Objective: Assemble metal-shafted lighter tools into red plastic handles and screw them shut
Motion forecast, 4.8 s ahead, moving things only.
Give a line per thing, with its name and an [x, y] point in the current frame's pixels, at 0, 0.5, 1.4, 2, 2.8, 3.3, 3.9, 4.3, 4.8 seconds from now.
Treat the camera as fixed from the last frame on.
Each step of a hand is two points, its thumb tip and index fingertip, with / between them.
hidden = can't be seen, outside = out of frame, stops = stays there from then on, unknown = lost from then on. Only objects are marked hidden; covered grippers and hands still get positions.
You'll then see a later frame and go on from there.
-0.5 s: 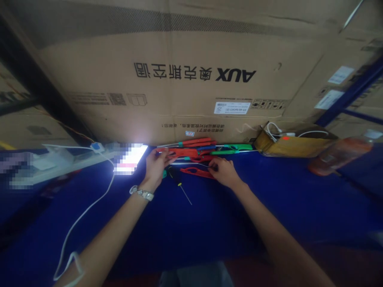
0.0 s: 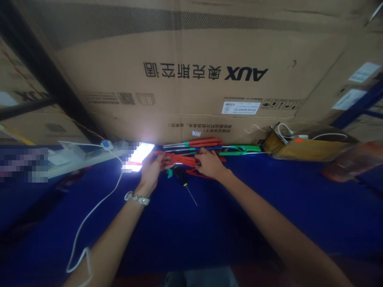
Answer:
metal lighter shaft with wires and igniter: [182, 156] [188, 150] [185, 151] [193, 156] [188, 151] [200, 142] [207, 139] [184, 121] [179, 150]
red plastic handle shell: [181, 160] [183, 162] [196, 168] stops
left hand: [166, 152]/[164, 154] [167, 151]/[165, 154] [187, 148]/[185, 152] [189, 150]/[187, 154] [182, 147]/[178, 154] [200, 138]/[195, 143] [207, 134]/[202, 140] [185, 114]/[181, 123] [189, 148]/[186, 150]
right hand: [196, 164]/[195, 162] [196, 155]/[195, 154] [197, 160]/[197, 144] [221, 168]/[220, 164] [217, 158]/[215, 156] [227, 155]/[228, 154] [228, 147]/[228, 146] [209, 129]/[210, 129] [196, 161]/[194, 144]

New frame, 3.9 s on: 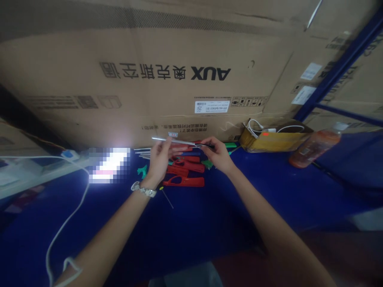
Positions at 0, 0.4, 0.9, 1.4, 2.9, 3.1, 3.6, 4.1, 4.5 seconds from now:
metal lighter shaft with wires and igniter: [175, 141] [147, 124] [150, 155] [144, 156] [144, 157] [144, 157] [146, 160] [144, 159] [142, 161]
left hand: [175, 136]/[173, 142] [146, 117]/[147, 127] [158, 152]/[158, 153] [152, 152]/[151, 154] [152, 155]/[153, 155] [152, 156]/[153, 157] [156, 160]/[157, 161] [153, 157]/[153, 158] [155, 158]/[155, 158]
right hand: [199, 146]/[201, 146] [178, 130]/[180, 130] [170, 164]/[166, 146] [166, 161]/[168, 149] [164, 164]/[161, 159] [162, 164]/[162, 159] [163, 164]/[168, 165] [163, 159]/[168, 167] [164, 155]/[166, 168]

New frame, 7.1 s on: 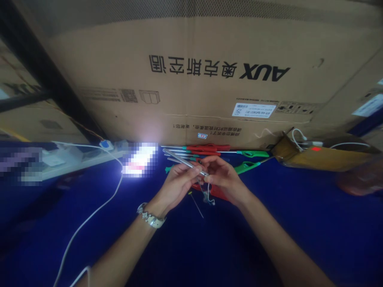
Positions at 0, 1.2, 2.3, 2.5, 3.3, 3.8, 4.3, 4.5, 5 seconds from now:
metal lighter shaft with wires and igniter: [187, 163] [172, 157] [173, 156] [174, 156] [176, 156] [177, 157] stops
left hand: [201, 168]/[201, 168] [185, 152]/[180, 157] [182, 150]/[181, 159] [184, 152]/[181, 159] [185, 152]/[183, 160] [187, 154]/[184, 160] [184, 153]/[182, 160] stops
right hand: [204, 179]/[203, 162] [200, 169]/[202, 170] [201, 169]/[200, 168] [201, 167]/[201, 164] [200, 169]/[196, 168] [200, 169]/[194, 164] [199, 170]/[198, 170] [198, 172]/[198, 176] [197, 172]/[198, 169]

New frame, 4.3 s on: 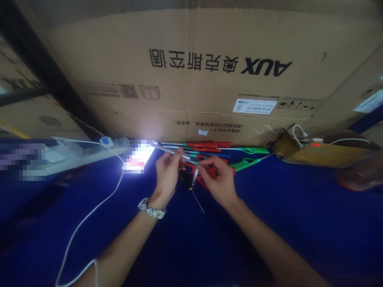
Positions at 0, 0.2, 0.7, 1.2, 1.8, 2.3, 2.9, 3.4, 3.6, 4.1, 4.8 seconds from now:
left hand: [185, 149]/[183, 156] [183, 148]/[182, 156] [182, 149]/[182, 157] [193, 152]/[190, 160] [195, 155]/[193, 156] [195, 156]/[196, 157] [195, 154]/[204, 156] [198, 155]/[207, 161] [194, 151]/[203, 160] [189, 148]/[196, 156] [201, 159]/[199, 158]
right hand: [200, 166]/[199, 166] [199, 168]/[199, 171] [198, 168]/[199, 164] [197, 169]/[198, 162] [197, 165]/[200, 165] [198, 164]/[201, 161] [197, 168]/[197, 167] [197, 166]/[204, 166] [206, 159]/[209, 160] [200, 171]/[202, 173] [200, 165]/[200, 168]

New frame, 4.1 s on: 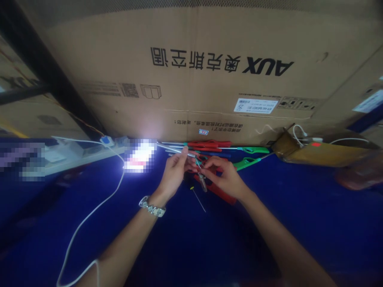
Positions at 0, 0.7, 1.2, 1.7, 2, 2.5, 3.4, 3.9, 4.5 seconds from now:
metal lighter shaft with wires and igniter: [179, 151] [182, 153] [181, 155] [178, 155] [172, 154] [170, 152] [175, 155] [187, 161] [174, 153]
left hand: [191, 147]/[197, 156] [203, 159]/[200, 157] [200, 156]/[198, 156] [198, 158]/[194, 154] [192, 152]/[187, 149] [190, 151]/[186, 147] [195, 155]/[191, 151] [208, 165]/[203, 161] [192, 153]/[187, 150]
right hand: [201, 170]/[203, 173] [202, 165]/[201, 167] [201, 164]/[201, 167] [200, 165]/[201, 163] [198, 172]/[200, 162] [192, 176]/[194, 170] [207, 174]/[210, 172] [217, 187]/[217, 183] [198, 170]/[198, 167]

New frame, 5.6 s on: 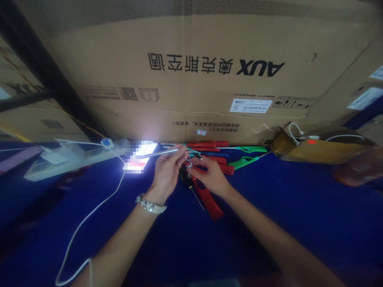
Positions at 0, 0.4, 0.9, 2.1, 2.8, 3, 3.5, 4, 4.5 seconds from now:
left hand: [185, 149]/[181, 147] [179, 141]/[183, 148] [183, 143]/[187, 148] [188, 147]/[190, 151] [184, 149]/[184, 155] [184, 151]/[183, 156] [185, 153]/[180, 156] [183, 155]/[179, 158] [181, 152]/[177, 156]
right hand: [186, 170]/[188, 164] [199, 168]/[198, 162] [200, 164]/[198, 167] [198, 171]/[199, 169] [195, 168]/[195, 167] [194, 167]/[194, 168] [193, 167]/[195, 168] [193, 171]/[194, 175] [197, 176]/[193, 174]

